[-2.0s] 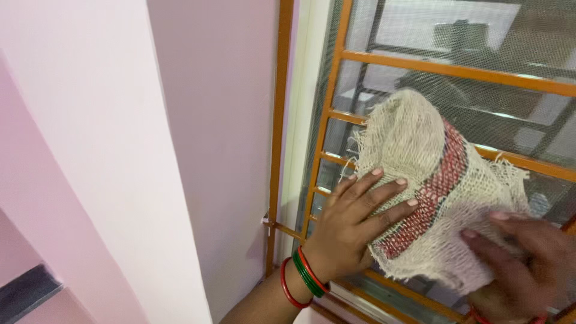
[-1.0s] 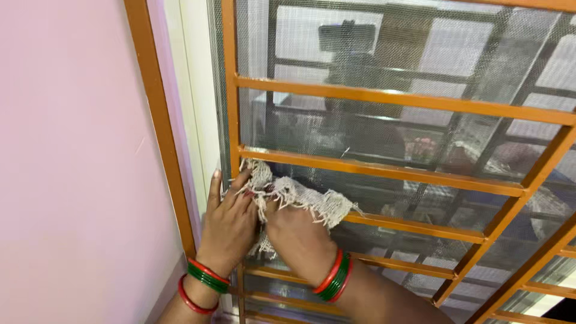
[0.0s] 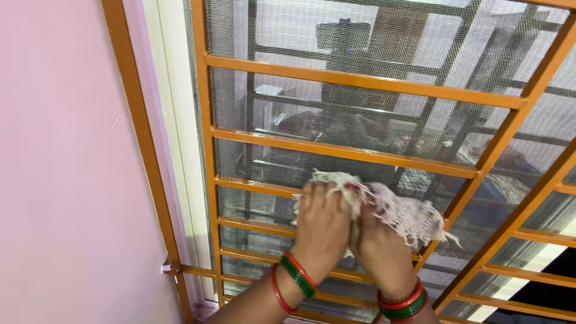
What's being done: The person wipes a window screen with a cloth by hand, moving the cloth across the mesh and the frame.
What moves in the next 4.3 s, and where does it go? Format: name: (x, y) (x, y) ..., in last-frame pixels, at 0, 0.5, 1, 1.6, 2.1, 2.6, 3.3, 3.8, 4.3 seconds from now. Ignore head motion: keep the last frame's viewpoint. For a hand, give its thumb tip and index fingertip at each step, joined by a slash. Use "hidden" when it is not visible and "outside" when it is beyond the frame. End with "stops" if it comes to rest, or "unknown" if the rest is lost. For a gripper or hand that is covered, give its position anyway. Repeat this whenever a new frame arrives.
cream woven cloth with red stripe: (367, 202) (380, 205) (374, 203) (376, 200) (386, 226) (379, 204) (377, 211) (387, 217) (355, 165)
left hand: (340, 208)/(338, 199) (366, 229)/(361, 217) (359, 209)/(355, 202) (366, 199)/(370, 191) (369, 236)/(361, 226) (369, 215)/(367, 194) (364, 251)/(373, 216) (371, 221)/(383, 196) (325, 192)/(352, 146)
right hand: (356, 219)/(359, 199) (381, 233)/(381, 200) (370, 211)/(373, 190) (383, 212)/(386, 175) (381, 243)/(373, 210) (379, 216)/(386, 194) (370, 248)/(377, 218) (383, 226)/(392, 202) (357, 201)/(363, 169)

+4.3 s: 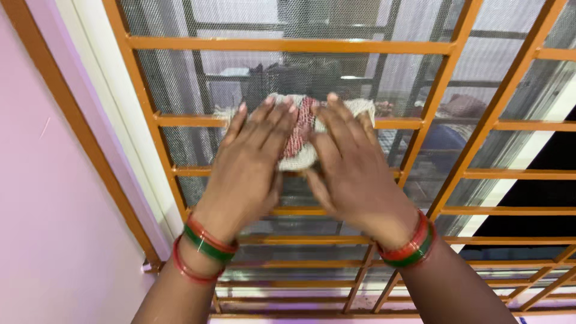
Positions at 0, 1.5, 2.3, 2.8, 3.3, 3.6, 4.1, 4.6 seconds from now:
cream woven cloth with red stripe: (299, 129) (319, 133) (258, 114) (201, 125) (260, 131) (340, 126) (349, 138) (335, 134)
left hand: (273, 162)/(292, 108) (311, 166)/(315, 129) (217, 138)/(198, 118) (195, 139)/(185, 118) (254, 162)/(232, 119) (325, 138)/(323, 106) (343, 168)/(315, 144) (315, 128)/(317, 118)
right hand: (306, 166)/(307, 132) (314, 128)/(319, 110) (215, 127)/(218, 121) (201, 141)/(201, 111) (271, 153)/(253, 116) (344, 126)/(343, 102) (347, 156)/(339, 131) (340, 142)/(341, 113)

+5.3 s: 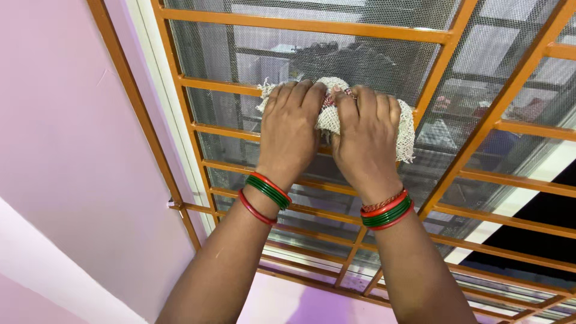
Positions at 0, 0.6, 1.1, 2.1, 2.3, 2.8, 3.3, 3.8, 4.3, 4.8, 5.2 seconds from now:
cream woven cloth with red stripe: (333, 108) outside (362, 57) (364, 45) (376, 42) (396, 41) (377, 36) (321, 35) (316, 46) (299, 34) (290, 39)
left hand: (314, 117)/(322, 88) (360, 9)/outside (344, 60)/(340, 32) (341, 33)/outside (352, 20)/(358, 1) (361, 51)/(357, 36) (333, 41)/outside (297, 32)/outside (295, 51)/(282, 29) (257, 54)/outside (239, 42)/outside
right hand: (342, 129)/(337, 93) (408, 48)/outside (362, 62)/(371, 35) (366, 35)/outside (387, 27)/outside (398, 65)/(416, 42) (376, 27)/outside (323, 24)/outside (329, 47)/(338, 29) (276, 14)/outside (261, 4)/outside

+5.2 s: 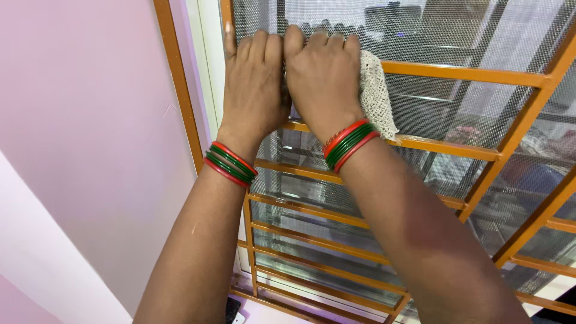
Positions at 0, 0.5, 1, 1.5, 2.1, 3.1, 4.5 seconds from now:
cream woven cloth with red stripe: (324, 81) (297, 86) (304, 92) (407, 97) (449, 104) (411, 167) (392, 170)
left hand: (279, 82)/(279, 46) (276, 88)/(268, 69) (273, 94)/(270, 34) (384, 124)/(395, 67) (422, 105)/(424, 82) (389, 180)/(403, 131) (365, 169)/(379, 143)
right hand: (301, 52)/(305, 44) (304, 83)/(313, 75) (293, 94)/(292, 64) (405, 106)/(413, 75) (448, 109)/(456, 74) (406, 190)/(413, 144) (385, 174)/(398, 149)

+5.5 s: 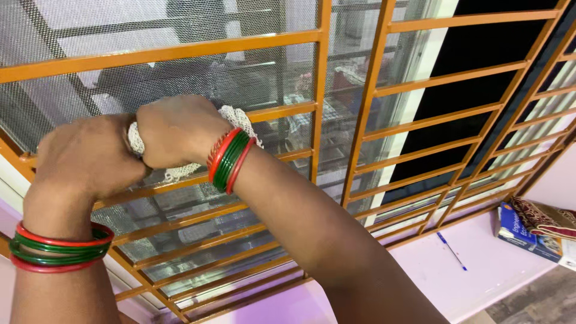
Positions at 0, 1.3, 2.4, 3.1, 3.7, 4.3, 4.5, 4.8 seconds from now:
cream woven cloth with red stripe: (153, 142) (182, 199) (290, 183) (285, 179) (277, 168) (270, 202) (267, 206) (267, 216)
left hand: (146, 158)/(143, 130) (171, 223)/(166, 200) (279, 193)/(272, 168) (273, 194)/(266, 183) (275, 217)/(266, 174) (266, 221)/(261, 202) (259, 216)/(256, 208) (260, 230)/(252, 221)
right hand: (154, 147)/(157, 137) (186, 214)/(189, 199) (292, 193)/(285, 168) (285, 193)/(280, 170) (285, 213)/(273, 171) (271, 211)/(272, 193) (268, 209)/(273, 201) (273, 222)/(277, 206)

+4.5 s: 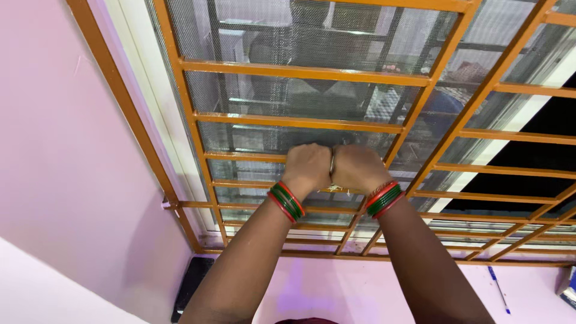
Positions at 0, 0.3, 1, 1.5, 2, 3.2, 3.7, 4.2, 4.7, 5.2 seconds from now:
cream woven cloth with red stripe: (332, 168) (329, 177) (332, 165) (333, 173) (314, 180) (294, 166) (241, 174) (230, 174) (245, 166) (299, 170)
left hand: (323, 174)/(322, 167) (321, 186)/(314, 177) (321, 168)/(324, 152) (318, 189)/(323, 162) (292, 179)/(291, 173) (284, 172)/(284, 147) (223, 175)/(219, 158) (226, 179)/(220, 159) (229, 166)/(231, 153) (291, 211)/(287, 177)
right hand: (333, 171)/(337, 166) (332, 184)/(337, 173) (335, 167)/(337, 151) (331, 183)/(337, 160) (301, 179)/(303, 172) (296, 167)/(297, 150) (232, 178)/(233, 157) (234, 180)/(235, 170) (246, 168)/(245, 155) (304, 206)/(298, 178)

